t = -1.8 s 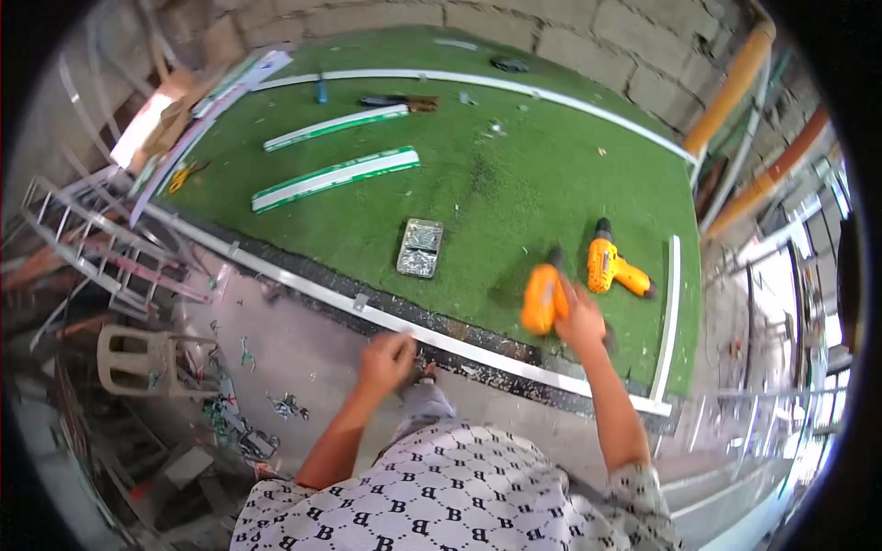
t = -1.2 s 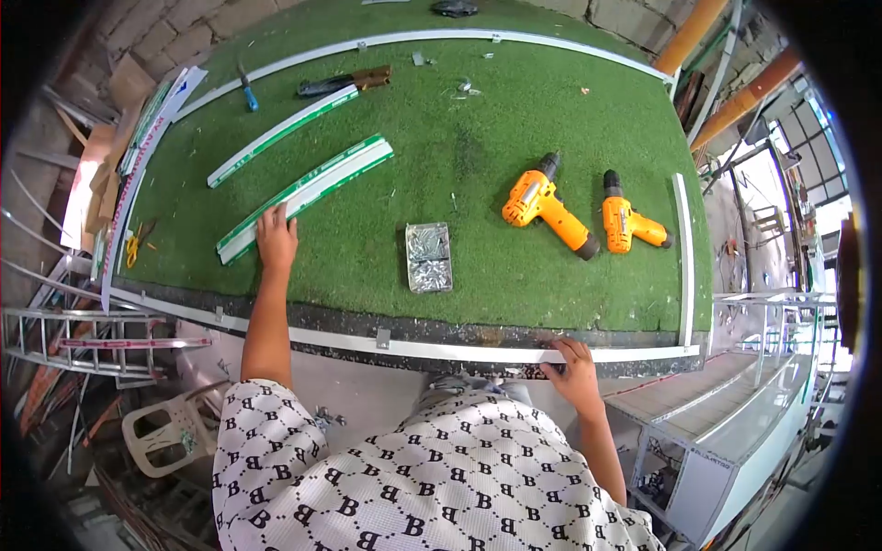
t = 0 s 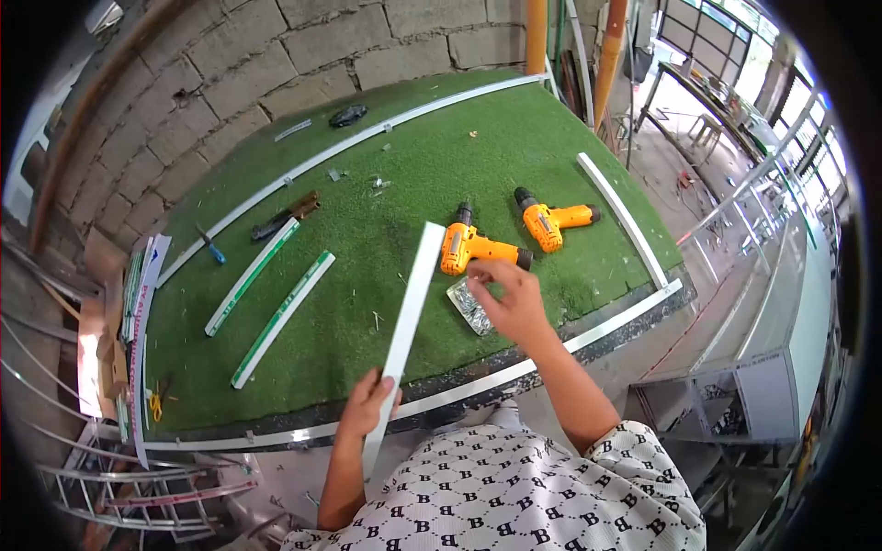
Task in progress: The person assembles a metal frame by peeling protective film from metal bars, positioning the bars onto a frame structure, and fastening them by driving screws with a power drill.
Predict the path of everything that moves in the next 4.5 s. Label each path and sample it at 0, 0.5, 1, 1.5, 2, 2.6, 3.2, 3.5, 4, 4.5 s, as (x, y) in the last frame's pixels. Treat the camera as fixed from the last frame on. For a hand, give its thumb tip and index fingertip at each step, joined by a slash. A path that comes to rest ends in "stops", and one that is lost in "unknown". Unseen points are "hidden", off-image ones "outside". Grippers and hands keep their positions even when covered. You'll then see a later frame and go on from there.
short white aluminum bar: (402, 342) (338, 364) (314, 395) (372, 401) (402, 413) (166, 254) (351, 305) (358, 315) (361, 326) (364, 321)
strip of green protective film: hidden hidden (333, 386) (387, 399) (413, 415) (559, 442) hidden hidden hidden hidden
left hand: (385, 379)/(393, 378) (329, 410)/(338, 385) (312, 421)/(338, 411) (336, 439)/(361, 434) (365, 441)/(380, 438) (146, 260)/(164, 237) (349, 288)/(351, 292) (356, 299)/(356, 302) (363, 349)/(342, 332) (345, 299)/(339, 291)
right hand: (467, 291)/(468, 273) (393, 315)/(391, 281) (342, 318)/(342, 302) (430, 340)/(432, 335) (486, 345)/(489, 347) (573, 487)/(578, 486) (552, 494)/(557, 483) (498, 431)/(499, 412) (383, 336)/(377, 325) (396, 327)/(391, 319)

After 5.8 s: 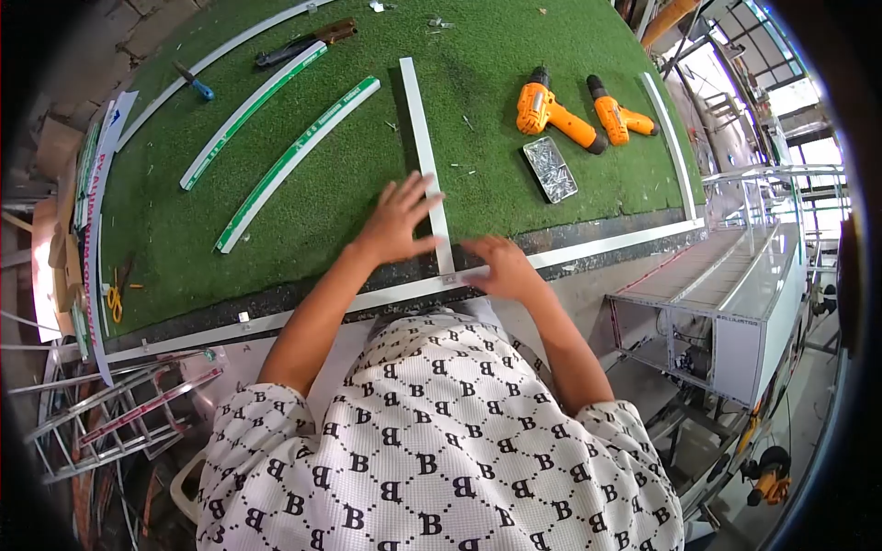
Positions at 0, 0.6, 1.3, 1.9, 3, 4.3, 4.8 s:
orange cordless drill with drill bit: (617, 118) (617, 118) (617, 118) (617, 118) (611, 120) (527, 301) (524, 300)
short white aluminum bar: (427, 164) (423, 158) (429, 177) (430, 182) (415, 159) (426, 159) (427, 158)
left hand: (438, 243)/(438, 194) (446, 291)/(447, 230) (447, 290)/(443, 233) (439, 292)/(443, 233) stops
right hand: (466, 274)/(464, 240) (472, 286)/(475, 260) (450, 258)/(453, 242) (455, 255)/(455, 238) (626, 126)/(621, 104) (513, 338)/(508, 303) (511, 337)/(504, 305)

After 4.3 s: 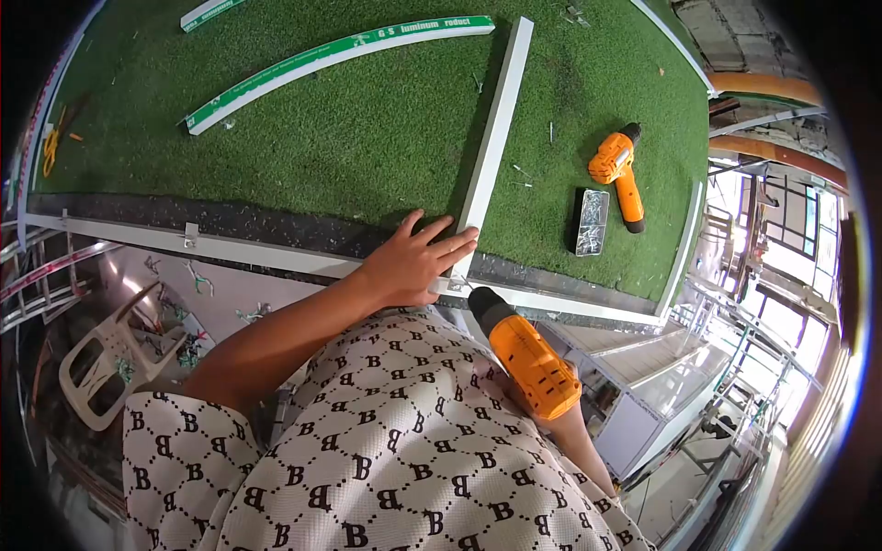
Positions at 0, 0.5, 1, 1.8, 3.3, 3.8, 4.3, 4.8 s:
orange cordless drill with drill bit: (529, 358) (527, 356) (512, 355) (526, 339) (552, 313) (539, 314) stops
right hand: (503, 390)/(515, 356) (502, 388)/(510, 356) (503, 376)/(506, 323) (504, 360)/(506, 314) (548, 345)/(546, 315) (536, 341)/(528, 300) (536, 344)/(525, 298) (534, 336)/(512, 283)

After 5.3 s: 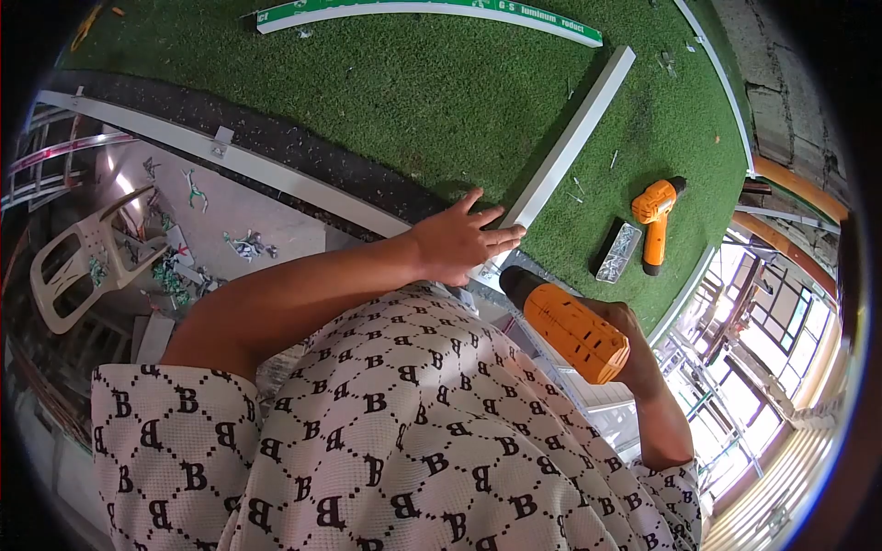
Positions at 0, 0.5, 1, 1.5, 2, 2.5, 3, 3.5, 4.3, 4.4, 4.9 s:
orange cordless drill with screwdriver bit: (655, 212) (655, 212) (655, 212) (655, 212) (655, 212) (655, 212) (655, 212) (655, 212) (656, 210) (657, 210) (656, 369)
orange cordless drill with drill bit: (571, 328) (571, 330) (571, 331) (570, 330) (560, 325) (556, 330) (540, 345) (693, 328) (667, 276) stops
short white aluminum bar: (566, 153) (566, 153) (567, 153) (566, 153) (566, 153) (565, 153) (562, 156) (554, 147) (583, 138) stops
right hand: (568, 351)/(563, 295) (566, 351)/(560, 302) (567, 354)/(563, 301) (566, 353)/(564, 303) (557, 349)/(554, 300) (559, 349)/(556, 311) (535, 366)/(535, 342) (671, 330)/(698, 314) (649, 225)/(681, 205) (651, 226)/(682, 204) (648, 369)/(661, 350)

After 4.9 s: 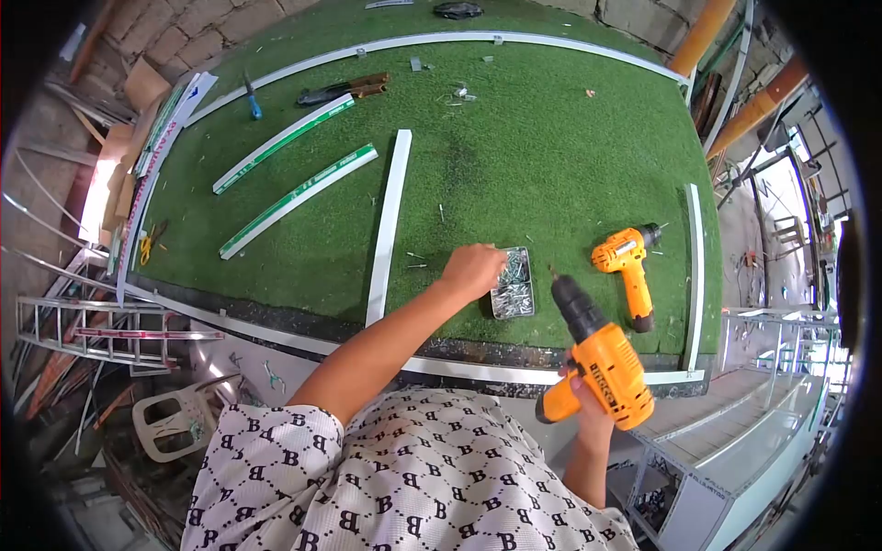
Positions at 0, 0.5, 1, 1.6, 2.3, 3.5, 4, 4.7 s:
orange cordless drill with screwdriver bit: (601, 369) (503, 412) (406, 418) (376, 405) (342, 381) (322, 350) (300, 336) (301, 338)
short white aluminum bar: (389, 225) (389, 225) (389, 225) (389, 225) (402, 242) stops
small screw: hidden (451, 276) (379, 285) (362, 272) (339, 337) hidden hidden hidden
left hand: (505, 266)/(501, 264) (438, 264)/(447, 266) (371, 275)/(380, 272) (349, 273)/(362, 276) (356, 367)/(371, 322) (355, 358)/(371, 323) (353, 350)/(369, 324) (353, 349)/(367, 322)
right hand: (571, 375)/(587, 341) (468, 417)/(476, 398) (386, 416)/(400, 396) (374, 410)/(390, 385) (358, 419)/(363, 404) (365, 389)/(370, 359) (347, 374)/(356, 342) (356, 373)/(364, 342)

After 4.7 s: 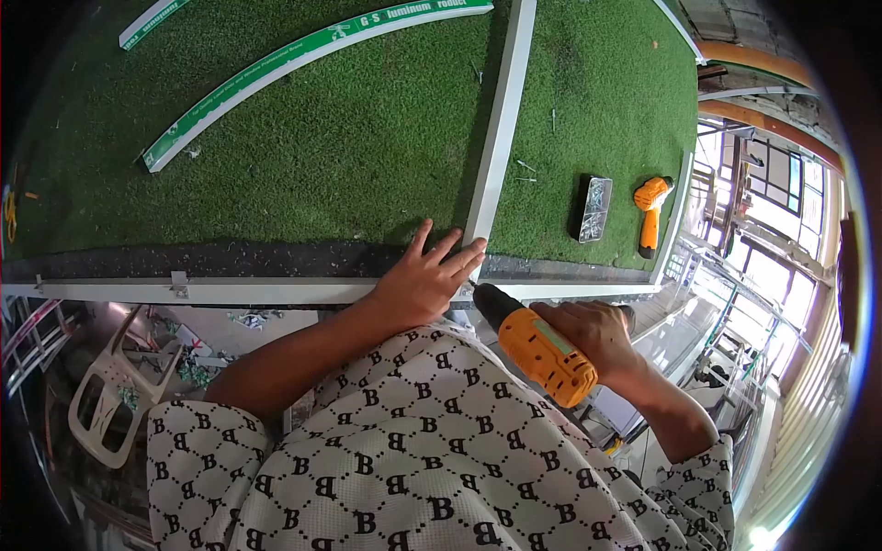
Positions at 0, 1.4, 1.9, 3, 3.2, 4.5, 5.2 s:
orange cordless drill with screwdriver bit: (543, 350) (584, 322) stops
short white aluminum bar: (499, 135) (521, 133) stops
short white aluminum bar with green film: (306, 51) (310, 42) (330, 131) (286, 269) (285, 268) (277, 243) (277, 222)
left hand: (449, 290)/(478, 256) (269, 148)/(241, 101) (172, 233)/(198, 285) (124, 355)/(134, 356) (126, 352)/(137, 355) (126, 358)/(140, 347) (122, 346)/(141, 348)
right hand: (547, 350)/(540, 306) (541, 311)/(561, 287) (537, 402)/(588, 386) (520, 535)/(521, 511) (518, 541)/(517, 521) (494, 417)/(531, 444) (485, 360)/(541, 359)

